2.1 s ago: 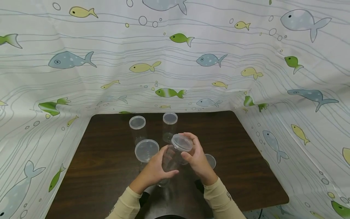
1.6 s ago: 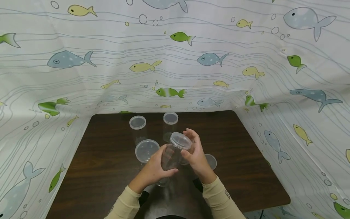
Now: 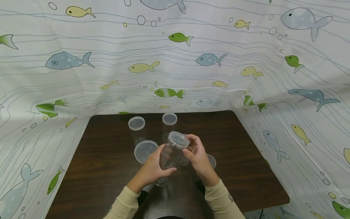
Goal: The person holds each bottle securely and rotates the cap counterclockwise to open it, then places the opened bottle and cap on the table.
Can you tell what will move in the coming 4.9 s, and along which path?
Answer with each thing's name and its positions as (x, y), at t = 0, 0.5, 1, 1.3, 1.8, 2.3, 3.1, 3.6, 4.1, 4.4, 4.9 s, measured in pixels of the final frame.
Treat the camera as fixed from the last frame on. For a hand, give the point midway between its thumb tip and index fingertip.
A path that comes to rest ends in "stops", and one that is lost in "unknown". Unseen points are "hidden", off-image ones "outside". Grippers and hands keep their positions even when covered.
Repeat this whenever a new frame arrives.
right hand: (182, 143) (173, 140) (183, 140) (182, 142) (178, 140) (184, 142) (186, 141) (178, 142) (184, 141) (183, 141) (180, 140)

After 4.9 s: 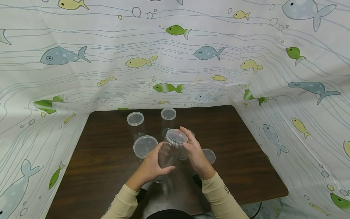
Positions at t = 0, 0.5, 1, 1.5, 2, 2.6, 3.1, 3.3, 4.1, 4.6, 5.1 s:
clear plastic jar: (167, 156) (166, 155) (167, 157) (168, 157) (167, 157) (166, 157) (166, 157) (166, 157) (162, 160) (129, 155) (101, 145)
small translucent round lid: (177, 136) (176, 136) (177, 139) (182, 136) (207, 123) (202, 140) stops
left hand: (168, 156) (167, 156) (168, 157) (168, 157) (167, 157) (167, 158) (167, 158) (167, 158) (161, 159) (129, 153) (98, 144)
right hand: (179, 135) (182, 137) (173, 138) (176, 135) (205, 120) (202, 142) (200, 147) (200, 146) (203, 142) stops

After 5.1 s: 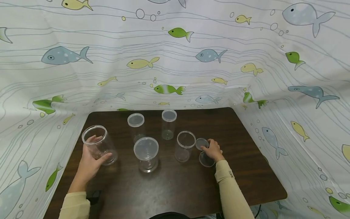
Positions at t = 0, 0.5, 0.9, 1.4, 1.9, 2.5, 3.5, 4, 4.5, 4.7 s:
clear plastic jar: (168, 125) (168, 125) (168, 125) (168, 125) (168, 125) (167, 124) (204, 108) (187, 126) (167, 148) (165, 153)
translucent round lid: (169, 115) (169, 115) (169, 115) (169, 115) (169, 115) (168, 114) (210, 91) (186, 108) (162, 130) (156, 136)
left hand: (98, 145) (96, 145) (97, 145) (97, 146) (96, 150) (97, 150) (76, 155) (91, 147) (140, 131) (152, 134)
right hand: (203, 144) (203, 144) (203, 144) (195, 130) (171, 125) (165, 126) (203, 106) (183, 124) (162, 148) (158, 151)

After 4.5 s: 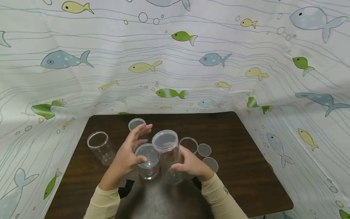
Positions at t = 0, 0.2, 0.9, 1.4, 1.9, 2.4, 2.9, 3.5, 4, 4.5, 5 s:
clear plastic jar: (170, 159) (168, 164) (166, 164) (163, 161) (163, 160) (162, 162) (162, 162) (161, 162) (161, 164) (164, 158) (168, 159)
translucent round lid: (165, 141) (159, 148) (158, 148) (158, 147) (156, 147) (152, 146) (152, 147) (152, 147) (149, 146) (156, 143) (164, 142)
left hand: (141, 140) (155, 143) (160, 145) (159, 144) (156, 145) (153, 144) (152, 144) (153, 145) (151, 144) (156, 141) (147, 138)
right hand: (164, 156) (160, 160) (158, 162) (157, 161) (156, 162) (157, 163) (157, 165) (155, 166) (158, 165) (159, 164) (163, 163)

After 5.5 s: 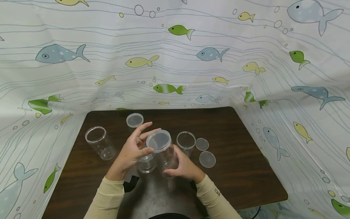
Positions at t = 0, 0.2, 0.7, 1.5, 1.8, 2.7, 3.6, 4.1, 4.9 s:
clear plastic jar: (165, 158) (166, 153) (165, 153) (166, 158) (166, 151) (169, 151) (166, 152) (167, 151) (166, 156)
translucent round lid: (159, 141) (161, 137) (159, 136) (161, 138) (162, 134) (167, 132) (162, 135) (164, 134) (160, 139)
left hand: (150, 136) (153, 136) (151, 134) (148, 133) (154, 134) (144, 127) (159, 133) (154, 132) (155, 136)

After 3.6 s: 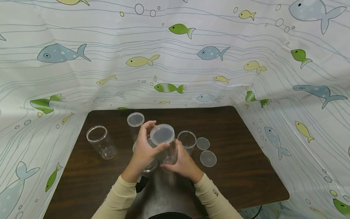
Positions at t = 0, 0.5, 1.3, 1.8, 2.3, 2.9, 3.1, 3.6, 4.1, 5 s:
clear plastic jar: (167, 151) (167, 150) (167, 155) (170, 148) (170, 157) (167, 162) (167, 161) (166, 157) (168, 172) (166, 155)
translucent round lid: (162, 134) (164, 133) (160, 138) (165, 132) (165, 137) (159, 143) (159, 144) (160, 140) (160, 150) (161, 138)
left hand: (160, 133) (155, 131) (156, 136) (159, 130) (148, 127) (152, 138) (154, 139) (157, 137) (152, 143) (160, 135)
right hand: (162, 154) (163, 153) (162, 157) (165, 151) (163, 160) (160, 164) (160, 162) (160, 161) (162, 175) (160, 157)

